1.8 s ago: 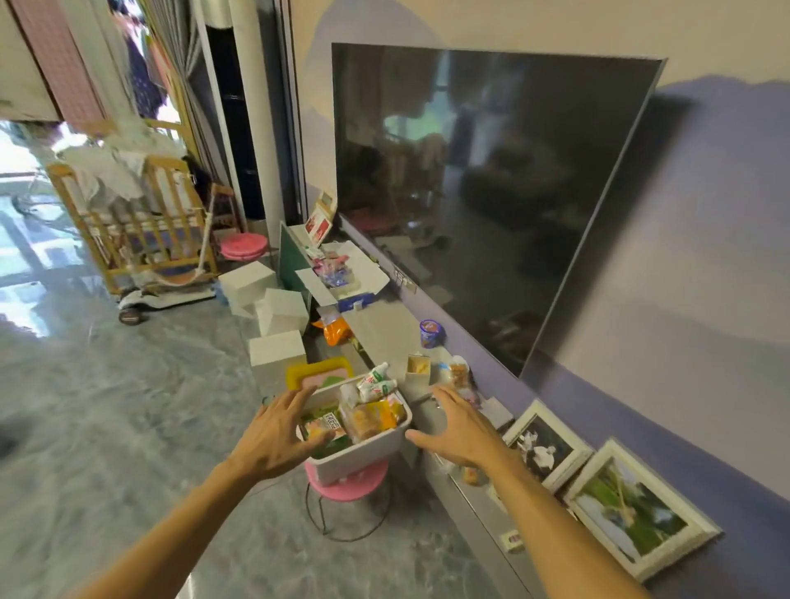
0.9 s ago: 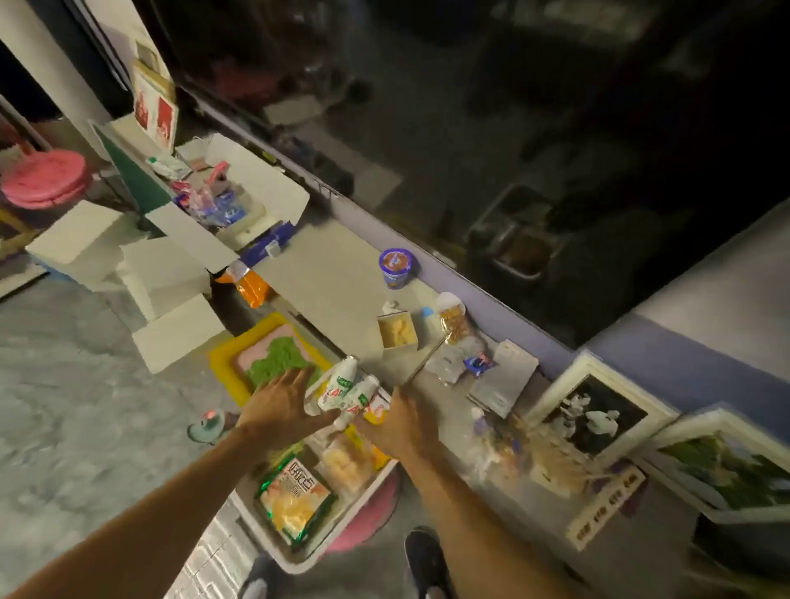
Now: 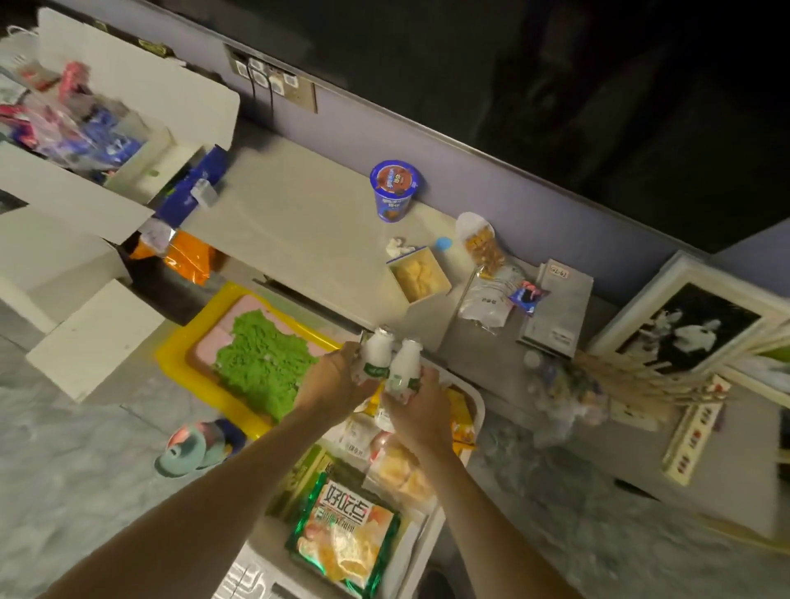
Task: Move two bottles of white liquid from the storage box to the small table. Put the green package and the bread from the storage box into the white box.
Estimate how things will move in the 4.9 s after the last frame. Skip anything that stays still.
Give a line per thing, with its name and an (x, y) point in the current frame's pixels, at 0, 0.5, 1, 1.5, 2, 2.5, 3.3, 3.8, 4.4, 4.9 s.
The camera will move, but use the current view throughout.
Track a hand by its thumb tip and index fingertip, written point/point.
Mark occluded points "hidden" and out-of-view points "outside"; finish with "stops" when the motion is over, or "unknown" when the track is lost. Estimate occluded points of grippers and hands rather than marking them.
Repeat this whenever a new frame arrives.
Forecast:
small white drink bottle: (375, 357) (525, 331) hidden hidden hidden outside outside outside outside hidden
small white drink bottle: (404, 371) (659, 380) hidden hidden hidden outside outside outside outside hidden
left hand: (378, 377)/(359, 352) (532, 395)/(496, 300) unknown
right hand: (382, 393)/(411, 372) (599, 411)/(686, 351) unknown

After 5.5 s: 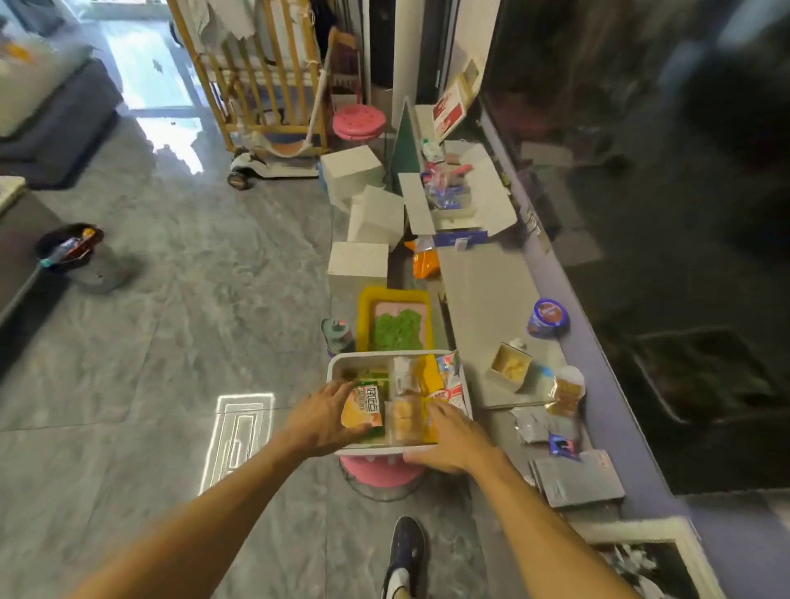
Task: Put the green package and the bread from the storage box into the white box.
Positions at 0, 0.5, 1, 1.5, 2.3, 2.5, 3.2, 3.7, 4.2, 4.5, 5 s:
green biscuit package: (360, 408) (360, 408) (363, 394) (368, 395) (404, 344) (473, 385) hidden hidden hidden hidden hidden
bread in clear and yellow wrapper: (406, 417) (406, 417) (401, 410) (403, 403) (473, 360) (566, 449) hidden hidden hidden hidden hidden
left hand: (376, 426)/(356, 379) (375, 426)/(361, 376) (369, 426)/(364, 377) (377, 420)/(373, 366) (395, 387)/(412, 307) (446, 438)/(501, 336) unknown
right hand: (402, 453)/(425, 399) (407, 433)/(412, 391) (399, 431)/(409, 390) (402, 427)/(410, 384) (449, 389)/(504, 346) (518, 466)/(612, 436) unknown

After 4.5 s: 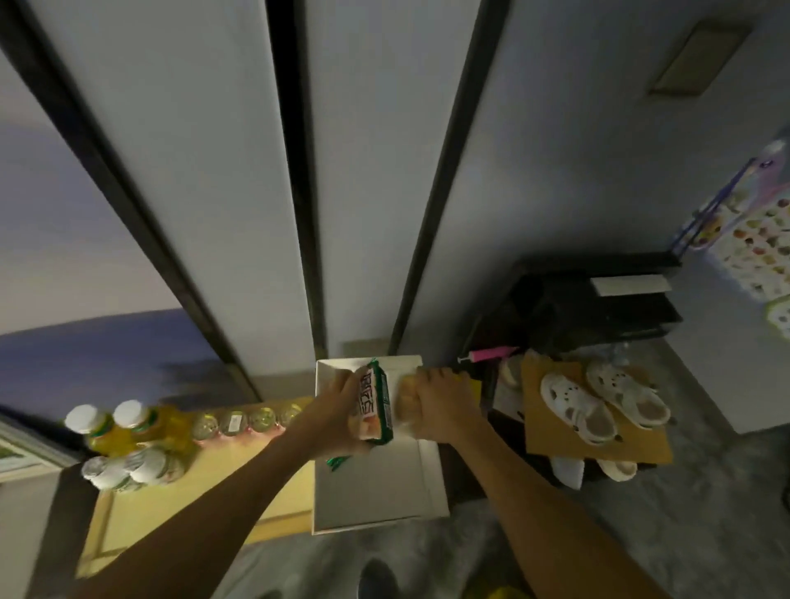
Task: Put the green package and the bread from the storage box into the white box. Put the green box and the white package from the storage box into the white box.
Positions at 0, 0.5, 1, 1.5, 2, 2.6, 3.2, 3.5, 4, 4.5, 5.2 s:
bread in clear and yellow wrapper: (411, 400) (398, 403) (394, 393) (417, 397) stops
left hand: (378, 452)/(366, 366) (370, 431)/(363, 371) (377, 420)/(352, 363) (57, 526)/outside unknown
right hand: (407, 423)/(418, 377) (397, 420)/(395, 377) (371, 412)/(384, 362) (125, 453)/(155, 353) unknown

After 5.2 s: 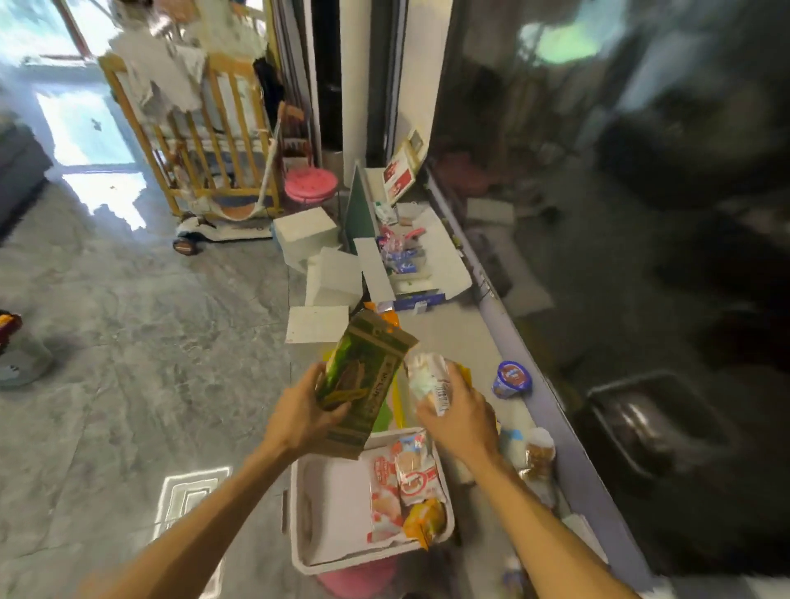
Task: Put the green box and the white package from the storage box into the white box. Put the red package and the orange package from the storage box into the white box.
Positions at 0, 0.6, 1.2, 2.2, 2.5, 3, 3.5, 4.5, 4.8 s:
flat green sunflower seed pack: (359, 382) outside hidden hidden hidden hidden hidden hidden hidden
small white wrapped snack: (430, 382) outside hidden hidden hidden hidden hidden hidden hidden
left hand: (353, 405)/(340, 369) outside/(734, 596) unknown
right hand: (417, 402)/(449, 357) outside unknown

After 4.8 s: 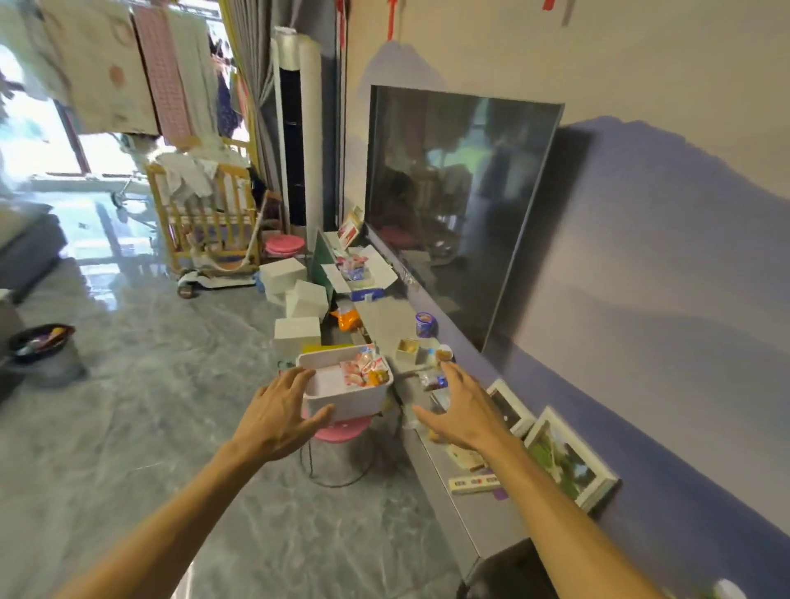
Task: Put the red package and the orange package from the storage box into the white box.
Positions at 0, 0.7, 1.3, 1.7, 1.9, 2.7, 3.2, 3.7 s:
red and white snack package: (353, 373) (353, 373) (353, 373) (353, 373) (351, 376) (341, 302) (394, 227) (513, 266)
small orange snack package: (377, 377) (377, 377) (377, 377) (375, 377) (376, 383) (371, 301) (417, 237) (539, 308)
left hand: (336, 403)/(316, 367) (334, 309)/(317, 306) (346, 324)/(328, 330) (362, 371)/(341, 377) (366, 381)/(346, 388) (341, 310)/(334, 299) (386, 247)/(386, 224) (498, 294)/(507, 266)
right hand: (412, 403)/(445, 358) (372, 321)/(390, 305) (362, 340)/(375, 333) (381, 384)/(371, 371) (386, 384)/(372, 378) (369, 306)/(374, 301) (409, 243)/(424, 249) (531, 313)/(556, 325)

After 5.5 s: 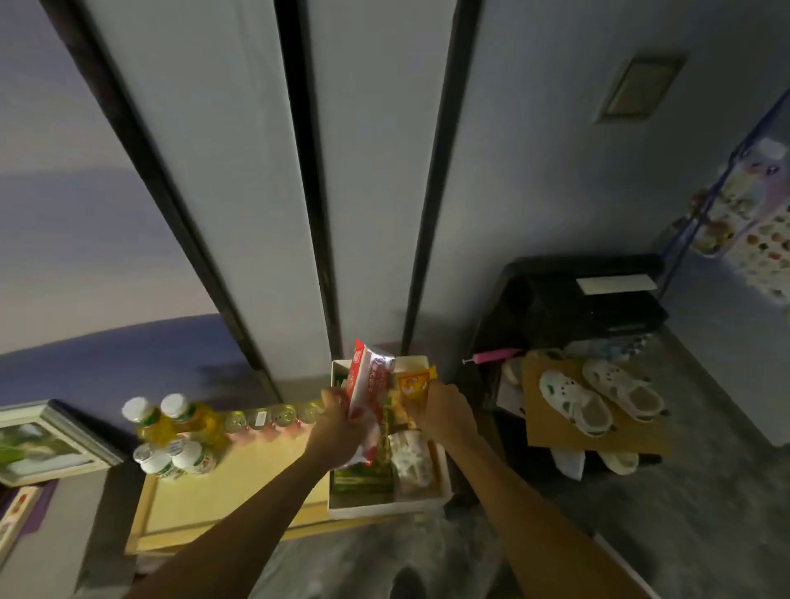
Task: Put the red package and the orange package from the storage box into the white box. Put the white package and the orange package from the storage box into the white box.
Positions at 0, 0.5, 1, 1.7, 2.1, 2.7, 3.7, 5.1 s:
red and white snack package: (367, 398) (376, 408) (368, 419) hidden hidden hidden hidden hidden
small orange snack package: (415, 385) (404, 394) (398, 414) hidden hidden hidden hidden hidden
left hand: (366, 417)/(346, 398) (376, 420)/(357, 406) (306, 374)/(284, 340) outside unknown
right hand: (402, 391)/(421, 400) (392, 398)/(401, 412) (360, 370)/(392, 327) outside outside unknown

